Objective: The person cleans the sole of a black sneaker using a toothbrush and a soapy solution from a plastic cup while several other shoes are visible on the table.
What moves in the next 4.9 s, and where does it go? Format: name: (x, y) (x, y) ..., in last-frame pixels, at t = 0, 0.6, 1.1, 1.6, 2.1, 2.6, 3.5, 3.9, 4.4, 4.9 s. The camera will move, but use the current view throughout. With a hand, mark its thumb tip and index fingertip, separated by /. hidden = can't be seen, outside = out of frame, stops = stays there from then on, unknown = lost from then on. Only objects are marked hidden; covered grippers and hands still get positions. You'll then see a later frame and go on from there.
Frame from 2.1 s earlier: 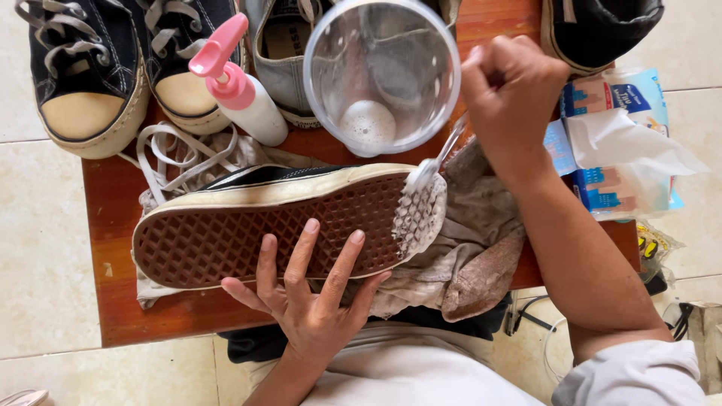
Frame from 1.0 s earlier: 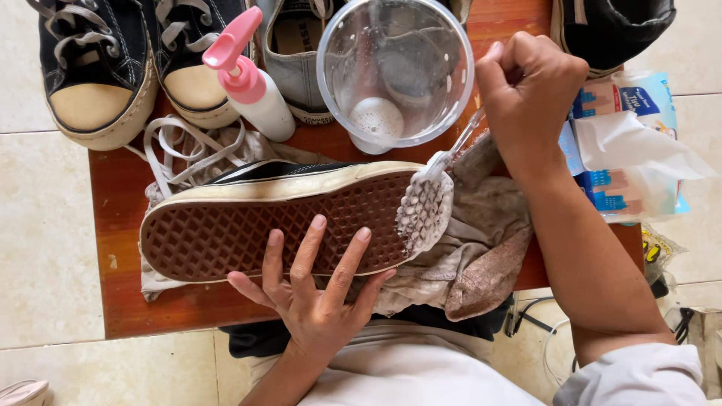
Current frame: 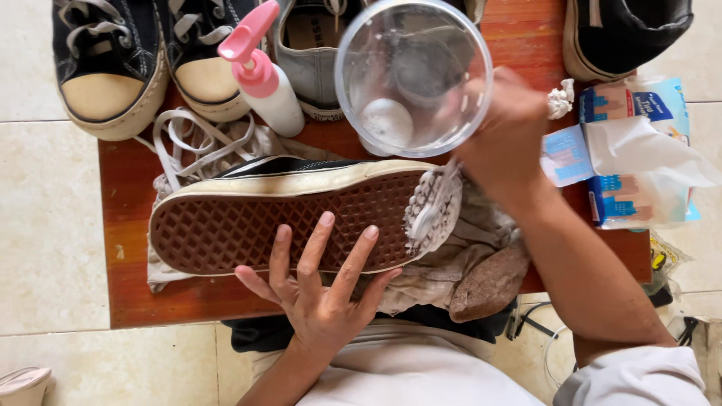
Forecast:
clear plastic toothbrush: (447, 183) (445, 198) (446, 206) (464, 182) (445, 212) (439, 215) (467, 176) (464, 176) (430, 211) (583, 151)
right hand: (458, 90)/(450, 119) (453, 120)/(466, 153) (433, 118)/(443, 133) (510, 87)/(522, 137) (466, 138)/(469, 174) (435, 142)/(455, 176) (515, 81)/(527, 133) (506, 94)/(507, 134) (436, 134)/(449, 166) outside/(682, 65)

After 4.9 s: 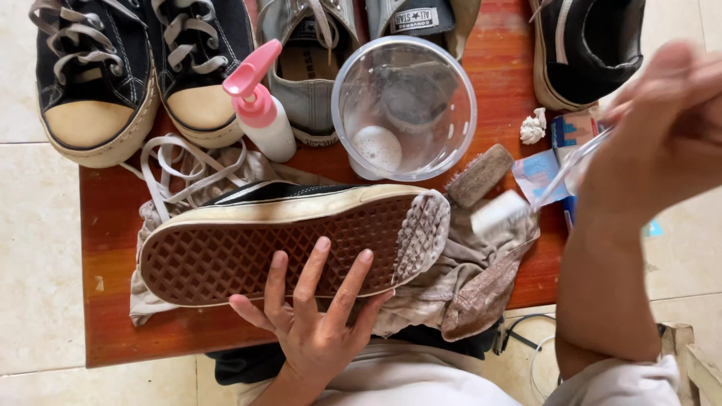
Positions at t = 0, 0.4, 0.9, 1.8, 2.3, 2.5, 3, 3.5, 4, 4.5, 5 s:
clear plastic toothbrush: (561, 177) (437, 82) (393, 87) (407, 127) (487, 91) (549, 75) (468, 173) (464, 154) (432, 191) (468, 147) (437, 195)
left hand: (386, 292)/(366, 257) (378, 293)/(364, 259) (367, 293)/(365, 259) (353, 288)/(363, 259) (364, 294)/(365, 259) (365, 296)/(366, 260) (372, 292)/(367, 258) (375, 291)/(369, 258) stops
right hand: (688, 42)/(641, 103) outside/(481, 61) (422, 33)/(416, 66) (410, 123)/(420, 129) (497, 93)/(505, 63) (701, 23)/outside (505, 129)/(499, 127) (496, 109)/(493, 114) (456, 133)/(452, 138) (499, 98)/(499, 103) (452, 139)/(450, 141)

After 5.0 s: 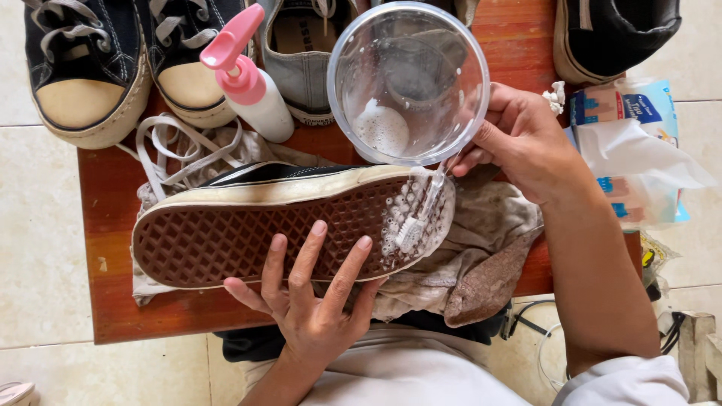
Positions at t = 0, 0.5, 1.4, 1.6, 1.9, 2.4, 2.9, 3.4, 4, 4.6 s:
clear plastic toothbrush: (440, 178) (462, 153) (436, 202) (470, 163) (454, 166) (429, 198) (425, 196) (454, 153) (430, 194) (437, 192)
right hand: (456, 118)/(455, 120) (488, 94)/(491, 100) (442, 166)/(436, 163) (494, 110)/(496, 112) (483, 117)/(480, 108) (450, 161)/(443, 149) (442, 154)/(438, 150) (488, 96)/(492, 106) (446, 146)/(441, 149) (446, 149)/(453, 165)

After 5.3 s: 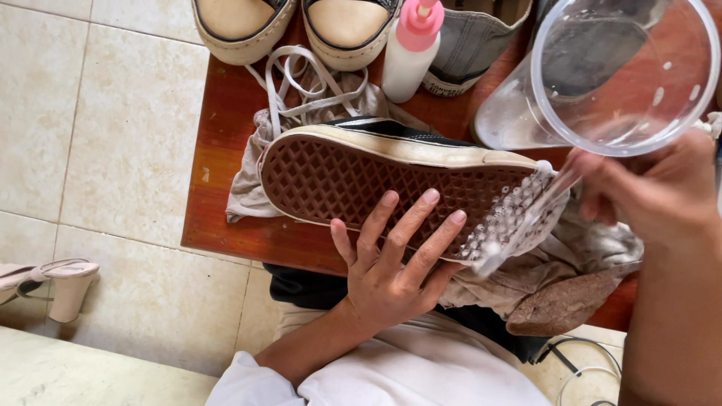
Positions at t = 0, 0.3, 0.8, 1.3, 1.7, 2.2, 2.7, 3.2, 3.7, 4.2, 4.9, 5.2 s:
clear plastic toothbrush: (547, 197) (537, 204) (582, 153) (558, 168) (541, 180) (555, 160) (599, 139) (537, 187) (603, 137) (547, 166) (569, 150) (609, 131)
right hand: (578, 154)/(579, 158) (565, 163)/(566, 170) (640, 96)/(636, 110) (618, 114)/(615, 120) (597, 129)/(589, 126) (619, 106)/(612, 107) (673, 90)/(666, 98) (587, 135)/(575, 139) (678, 85)/(667, 96) (618, 109)/(605, 113) (646, 96)/(633, 110) (690, 85)/(672, 99)

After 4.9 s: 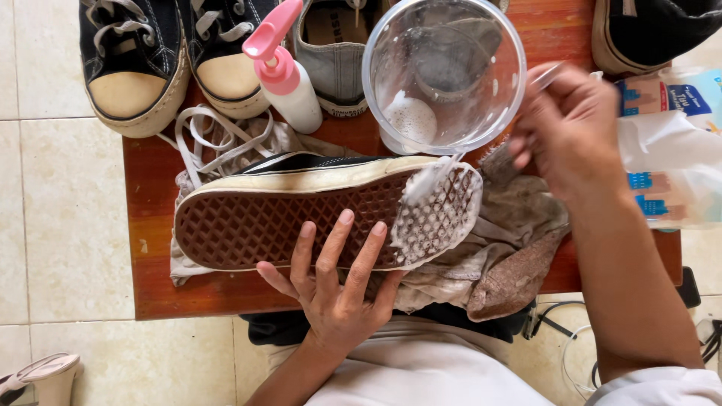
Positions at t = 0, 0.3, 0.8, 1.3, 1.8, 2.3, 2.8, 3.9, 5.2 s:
clear plastic toothbrush: (470, 141) (496, 117) (454, 174) (456, 183) (478, 152) (441, 199) (461, 156) (461, 157) (467, 147)
left hand: (399, 268)/(382, 229) (397, 268)/(381, 230) (397, 268)/(383, 230) (398, 267)/(384, 229) (395, 266)/(381, 228) (370, 261)/(365, 225) (365, 260)/(355, 225) stops
right hand: (515, 79)/(512, 93) (543, 64)/(539, 77) (484, 119)/(477, 124) (475, 143)/(470, 141) (518, 88)/(522, 98) (461, 161)/(460, 168) (500, 97)/(502, 102) (498, 89)/(499, 106) (510, 89)/(504, 91)

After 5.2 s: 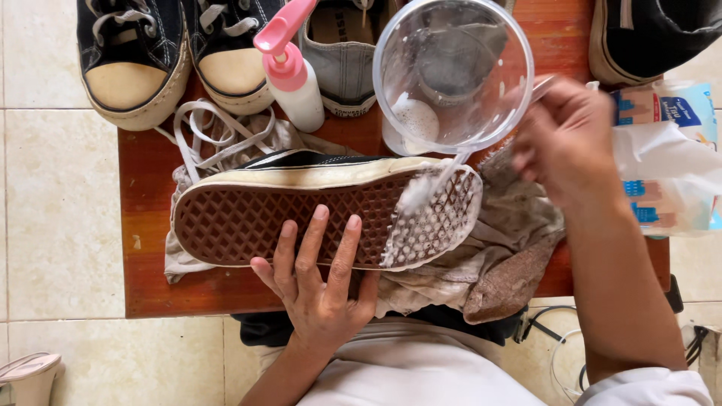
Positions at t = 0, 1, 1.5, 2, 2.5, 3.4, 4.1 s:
clear plastic toothbrush: (467, 151) (508, 115) (469, 151) (443, 174) (489, 121) (466, 148) (483, 146)
right hand: (511, 96)/(505, 97) (555, 65)/(553, 87) (520, 93)/(506, 101) (474, 128)/(471, 137) (541, 74)/(535, 86) (508, 97)/(503, 105) (530, 89)/(529, 98)

